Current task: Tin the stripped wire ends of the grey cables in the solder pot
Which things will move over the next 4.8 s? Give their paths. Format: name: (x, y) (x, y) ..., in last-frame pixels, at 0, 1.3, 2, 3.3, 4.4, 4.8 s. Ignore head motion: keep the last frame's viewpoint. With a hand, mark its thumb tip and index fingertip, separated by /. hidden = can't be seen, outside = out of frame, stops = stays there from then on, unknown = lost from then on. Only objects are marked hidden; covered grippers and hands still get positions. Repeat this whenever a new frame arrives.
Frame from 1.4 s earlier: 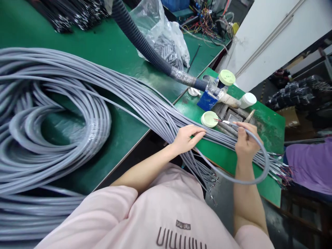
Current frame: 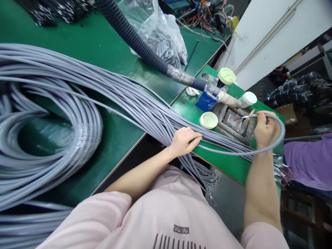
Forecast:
grey cable with stripped wire ends: (270, 116) (248, 164) (221, 181) (217, 182) hidden hidden
left hand: (200, 139)/(202, 137) (210, 146)/(213, 144) (225, 178)/(223, 181) (224, 170)/(214, 178) (221, 160)/(223, 148) (223, 167)/(217, 163)
right hand: (261, 113)/(256, 113) (238, 157)/(240, 151) (216, 181)/(214, 184) (213, 179)/(209, 182) (227, 205)/(224, 211) (234, 183)/(226, 175)

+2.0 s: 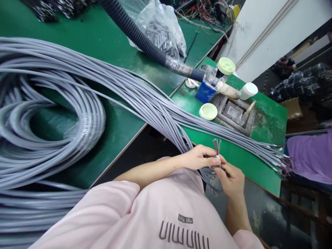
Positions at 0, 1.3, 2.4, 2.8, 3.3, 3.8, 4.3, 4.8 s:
grey cable with stripped wire ends: hidden hidden hidden (258, 172) (225, 167) (215, 178) (212, 172) (209, 170)
left hand: (223, 162)/(222, 167) (222, 156)/(212, 165) (221, 151)/(223, 139) (222, 157)/(217, 153) (226, 160)/(225, 156) (221, 166)/(221, 166) (217, 147)/(217, 144) (218, 143)/(214, 142)
right hand: (215, 168)/(213, 171) (213, 167)/(208, 170) (227, 193)/(223, 200) (234, 172)/(226, 165) (221, 172)/(216, 166) (215, 168)/(206, 181) (210, 161)/(204, 169) (206, 160)/(201, 168)

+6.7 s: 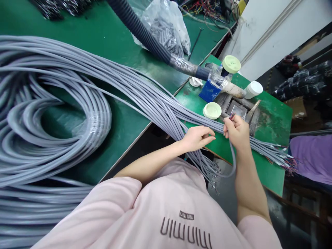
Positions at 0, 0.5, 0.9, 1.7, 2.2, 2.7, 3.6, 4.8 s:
grey cable with stripped wire ends: (232, 149) (239, 136) (239, 134) (253, 138) (255, 139) (254, 138) (226, 165) (214, 173)
left hand: (215, 138)/(214, 137) (212, 139)/(211, 138) (212, 139)/(211, 137) (211, 139)/(211, 138) (211, 139)/(211, 138) (212, 138)/(211, 137) (224, 136)/(224, 136) (224, 161)/(224, 165)
right hand: (224, 119)/(226, 125) (216, 108)/(218, 112) (217, 108)/(219, 111) (243, 113)/(245, 117) (244, 113)/(247, 118) (243, 114)/(245, 117) (224, 134)/(222, 140) (224, 145)/(223, 146)

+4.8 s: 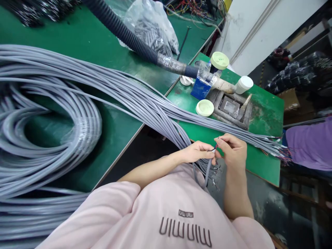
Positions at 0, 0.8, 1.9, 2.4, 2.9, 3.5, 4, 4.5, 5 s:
grey cable with stripped wire ends: (209, 168) (211, 168) (212, 166) (213, 163) (213, 167) (213, 166) (212, 163) (202, 162) (204, 162)
left hand: (216, 155)/(219, 160) (215, 155)/(218, 157) (215, 151)/(217, 153) (216, 150)/(216, 153) (217, 152)/(216, 156) (217, 154)/(217, 154) (215, 148)/(215, 150) (205, 142)/(211, 146) (207, 146)/(213, 149)

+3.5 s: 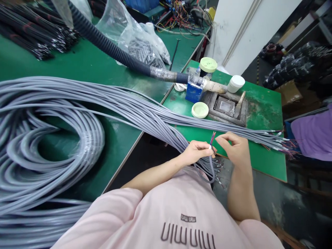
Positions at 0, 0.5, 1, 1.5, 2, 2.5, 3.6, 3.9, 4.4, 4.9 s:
grey cable with stripped wire ends: (212, 165) (210, 162) (200, 161) (201, 162) (204, 163) (200, 162) (197, 160) (197, 160) (195, 152) (233, 116)
left hand: (214, 152)/(215, 153) (211, 147)/(213, 149) (200, 142)/(207, 145) (203, 146)/(210, 149) (207, 149)/(212, 153) (201, 145)/(209, 149) (200, 143)/(207, 149) (200, 143)/(207, 150) (196, 133)/(202, 135) (200, 131)/(203, 129)
right hand: (218, 137)/(218, 141) (216, 139)/(215, 143) (216, 139)/(215, 142) (213, 138)/(211, 139) (212, 136)/(211, 137) (212, 136)/(211, 138) (208, 133)/(205, 131) (207, 133)/(206, 135) (208, 144)/(202, 138) (227, 118)/(222, 112)

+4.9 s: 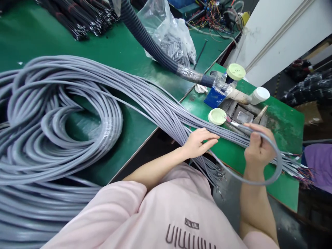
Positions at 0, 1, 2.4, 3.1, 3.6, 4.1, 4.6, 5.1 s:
grey cable with stripped wire ends: (259, 134) (250, 102) (283, 108) (265, 130) (221, 170) (216, 173) (221, 173) (214, 176)
left hand: (217, 141)/(220, 139) (210, 137)/(213, 134) (209, 136)/(211, 134) (210, 136)/(212, 134) (217, 140)/(225, 148) (218, 145)/(226, 153) (218, 145)/(224, 153) (221, 152)/(216, 161)
right hand: (251, 134)/(247, 126) (243, 103)/(238, 103) (273, 108)/(268, 108) (266, 128)/(259, 126) (218, 167)/(214, 163) (217, 175)/(212, 170) (216, 176)/(217, 169) (218, 170)/(215, 168)

